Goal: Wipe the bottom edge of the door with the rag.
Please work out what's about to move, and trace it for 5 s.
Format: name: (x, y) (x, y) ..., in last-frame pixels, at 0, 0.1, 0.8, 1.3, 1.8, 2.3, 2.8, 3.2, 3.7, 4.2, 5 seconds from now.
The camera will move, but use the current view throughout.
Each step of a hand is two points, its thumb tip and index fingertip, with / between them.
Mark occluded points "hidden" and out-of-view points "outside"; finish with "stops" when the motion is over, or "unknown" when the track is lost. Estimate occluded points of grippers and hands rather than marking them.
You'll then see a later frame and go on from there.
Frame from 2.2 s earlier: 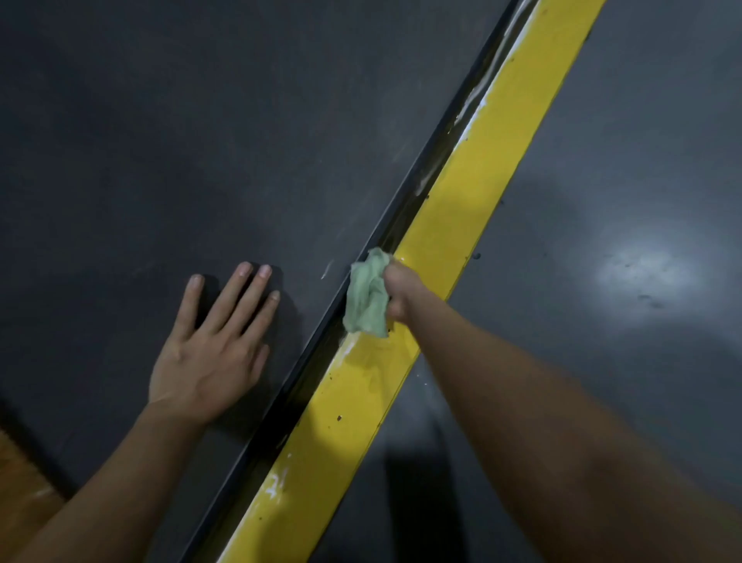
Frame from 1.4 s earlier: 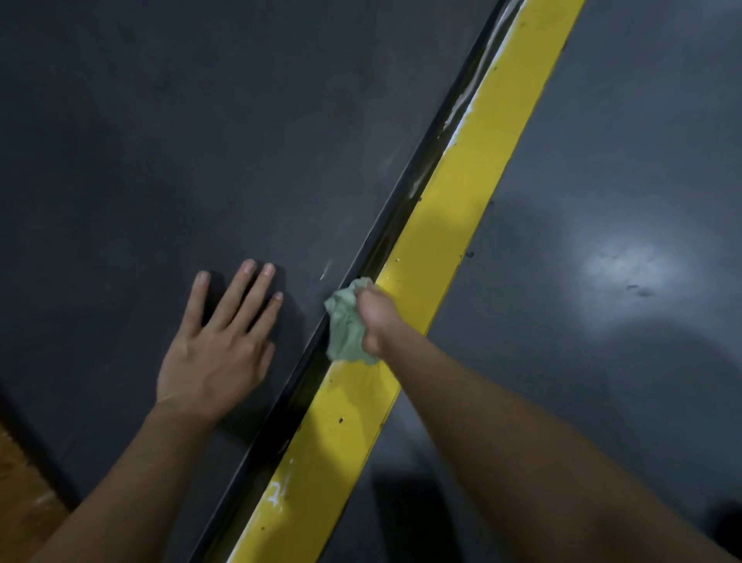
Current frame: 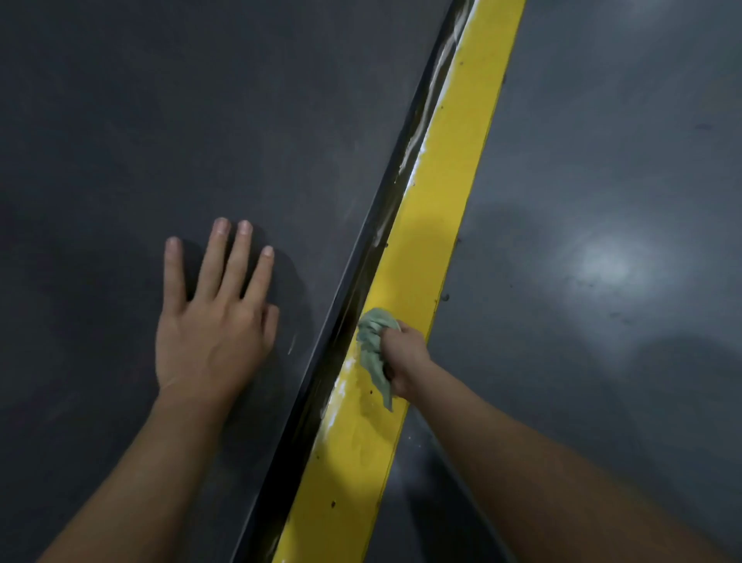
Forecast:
light green rag: (373, 348) (363, 347) (363, 303) (363, 291) (367, 288) (395, 291) (420, 274) (436, 241) (383, 264) (389, 250) (395, 232)
left hand: (260, 294)/(254, 237) (261, 292)/(255, 235) (272, 282)/(269, 225) (280, 284)/(278, 222) (284, 283)/(280, 222) (294, 277)/(297, 205) (306, 228)/(307, 166) (356, 153)/(365, 103) (326, 159)/(337, 122) (330, 137)/(338, 79) (332, 130)/(340, 73)
right hand: (387, 331)/(374, 335) (367, 331)/(362, 331) (366, 293)/(365, 293) (364, 289)/(360, 289) (365, 286)/(360, 282) (391, 278)/(385, 271) (415, 264)/(402, 254) (428, 225)/(423, 232) (383, 254)/(373, 251) (382, 235)/(374, 238) (390, 216)/(384, 212)

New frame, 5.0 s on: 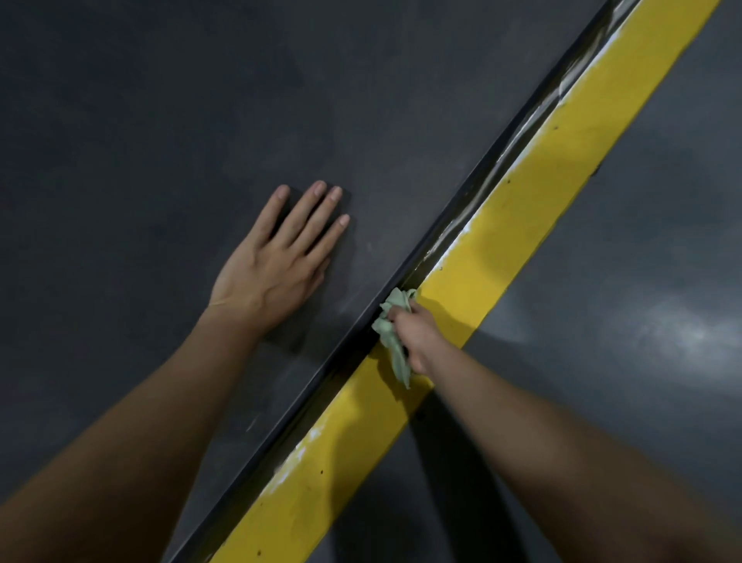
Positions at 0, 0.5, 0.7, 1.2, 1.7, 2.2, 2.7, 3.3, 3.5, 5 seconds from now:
light green rag: (392, 331) (404, 318) (430, 285) (429, 283) (423, 292) (440, 262) (483, 286) (566, 185) (551, 197) (467, 241)
left hand: (326, 255)/(345, 204) (329, 252)/(347, 200) (330, 251)/(345, 199) (330, 253)/(347, 200) (331, 251)/(348, 199) (334, 252)/(348, 201) (333, 254)/(350, 200) (416, 183)/(422, 113) (467, 172)/(475, 121) (408, 159)/(436, 92)
right hand: (390, 316)/(391, 301) (401, 303)/(402, 285) (428, 265)/(429, 249) (425, 263)/(429, 246) (421, 278)/(420, 264) (443, 252)/(442, 239) (484, 278)/(470, 264) (570, 172)/(546, 163) (562, 182)/(537, 176) (478, 226)/(462, 234)

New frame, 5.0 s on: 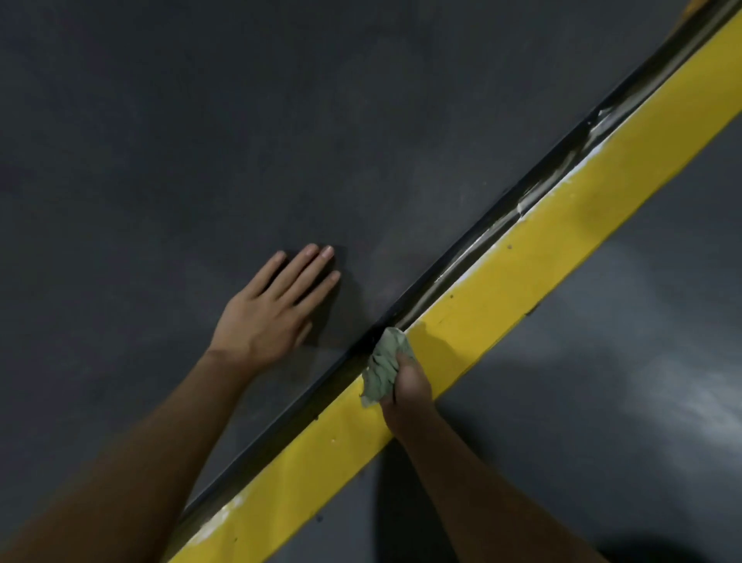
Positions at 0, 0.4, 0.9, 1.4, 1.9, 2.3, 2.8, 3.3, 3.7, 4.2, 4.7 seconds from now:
light green rag: (384, 364) (395, 363) (377, 371) (376, 357) (384, 344) (430, 307) (418, 316) (424, 310) (471, 269) (463, 280) (444, 293)
left hand: (305, 310)/(330, 260) (317, 300)/(336, 259) (321, 292)/(340, 243) (332, 286)/(343, 239) (330, 286)/(343, 240) (331, 288)/(343, 240) stops
right hand: (395, 353)/(384, 353) (404, 345)/(403, 346) (387, 347)/(388, 347) (384, 339)/(386, 332) (390, 334)/(390, 324) (433, 291)/(438, 285) (423, 299)/(426, 293) (425, 302)/(429, 292) (474, 252)/(478, 241) (466, 258)/(469, 252) (444, 286)/(442, 276)

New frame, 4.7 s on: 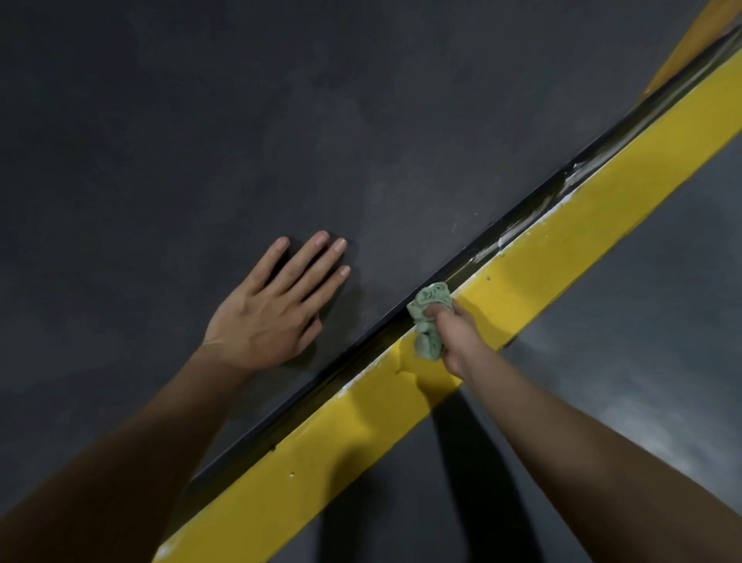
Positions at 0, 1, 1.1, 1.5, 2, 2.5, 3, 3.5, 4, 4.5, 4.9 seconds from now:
light green rag: (428, 318) (455, 309) (457, 312) (490, 293) (483, 275) (506, 271) (520, 256) (503, 252) (507, 243) (529, 236) (536, 230)
left hand: (321, 309)/(343, 253) (332, 304)/(361, 249) (364, 291)/(395, 234) (393, 240)/(411, 174) (391, 232)/(416, 171) (446, 200)/(466, 143) (512, 165)/(549, 110) (518, 165)/(555, 105) (520, 160)/(552, 102) stops
right hand: (429, 311)/(427, 301) (462, 299)/(466, 284) (466, 301)/(468, 286) (494, 272)/(492, 273) (488, 248)/(487, 256) (509, 246)/(507, 253) (536, 228)/(531, 240) (518, 233)/(516, 237) (522, 227)/(521, 234) (546, 213)/(545, 215) (554, 200)/(554, 206)

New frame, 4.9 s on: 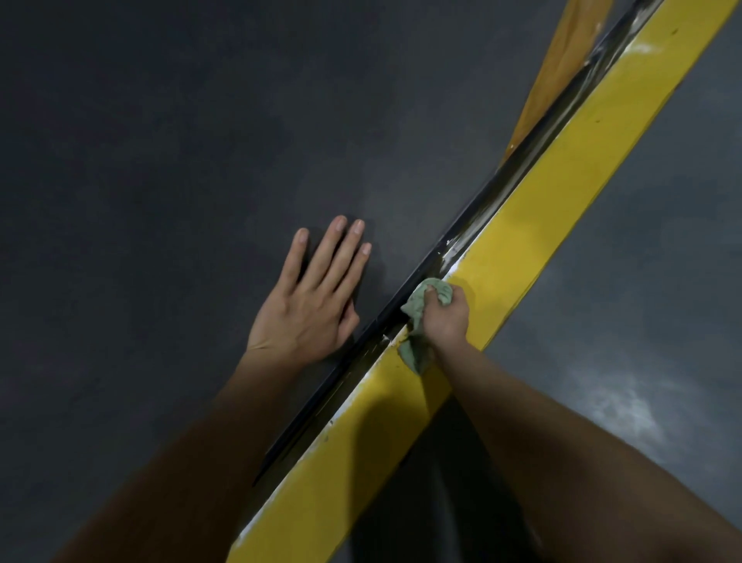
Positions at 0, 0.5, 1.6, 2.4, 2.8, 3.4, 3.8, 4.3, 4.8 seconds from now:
light green rag: (419, 320) (419, 320) (418, 311) (448, 277) (454, 274) (437, 282) (454, 253) (493, 240) (492, 258)
left hand: (353, 295)/(364, 233) (355, 295)/(365, 232) (369, 291)/(372, 228) (389, 250)/(397, 190) (442, 172)/(468, 107) (451, 180)/(474, 118) (447, 176)/(473, 116) (462, 164)/(482, 111) (481, 140)/(500, 89)
right hand: (431, 287)/(434, 289) (420, 275)/(434, 285) (420, 271)/(424, 277) (462, 241)/(464, 250) (458, 248)/(463, 252) (442, 260)/(448, 266) (462, 232)/(471, 241) (503, 210)/(507, 221) (493, 254)/(505, 241)

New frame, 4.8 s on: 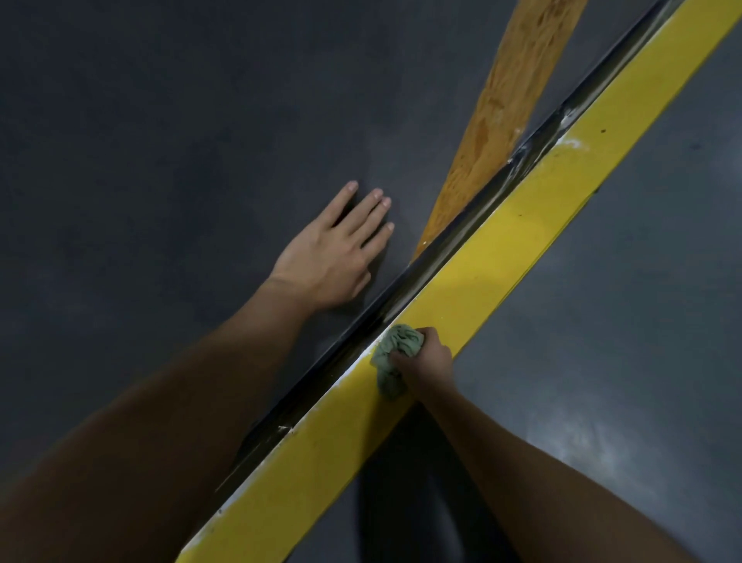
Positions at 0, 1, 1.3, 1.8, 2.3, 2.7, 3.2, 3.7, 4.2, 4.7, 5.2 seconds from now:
light green rag: (393, 356) (385, 352) (392, 325) (383, 335) (382, 333) (428, 286) (418, 301) (409, 313) (441, 279) (479, 245) (465, 300)
left hand: (367, 259)/(387, 210) (370, 255)/(390, 206) (372, 259)/(392, 208) (375, 261)/(397, 208) (375, 262)/(399, 210) (375, 263)/(398, 211) (375, 261)/(400, 211) (375, 256)/(395, 205) (372, 250)/(395, 203) (376, 248)/(397, 203) (388, 270)/(410, 224)
right hand: (393, 354)/(410, 338) (395, 335)/(397, 324) (406, 294)/(409, 290) (393, 312)/(395, 312) (386, 320)/(385, 323) (432, 269)/(434, 268) (427, 277)/(426, 279) (418, 292)/(414, 292) (448, 260)/(445, 262) (484, 223)/(487, 222) (475, 276)/(474, 282)

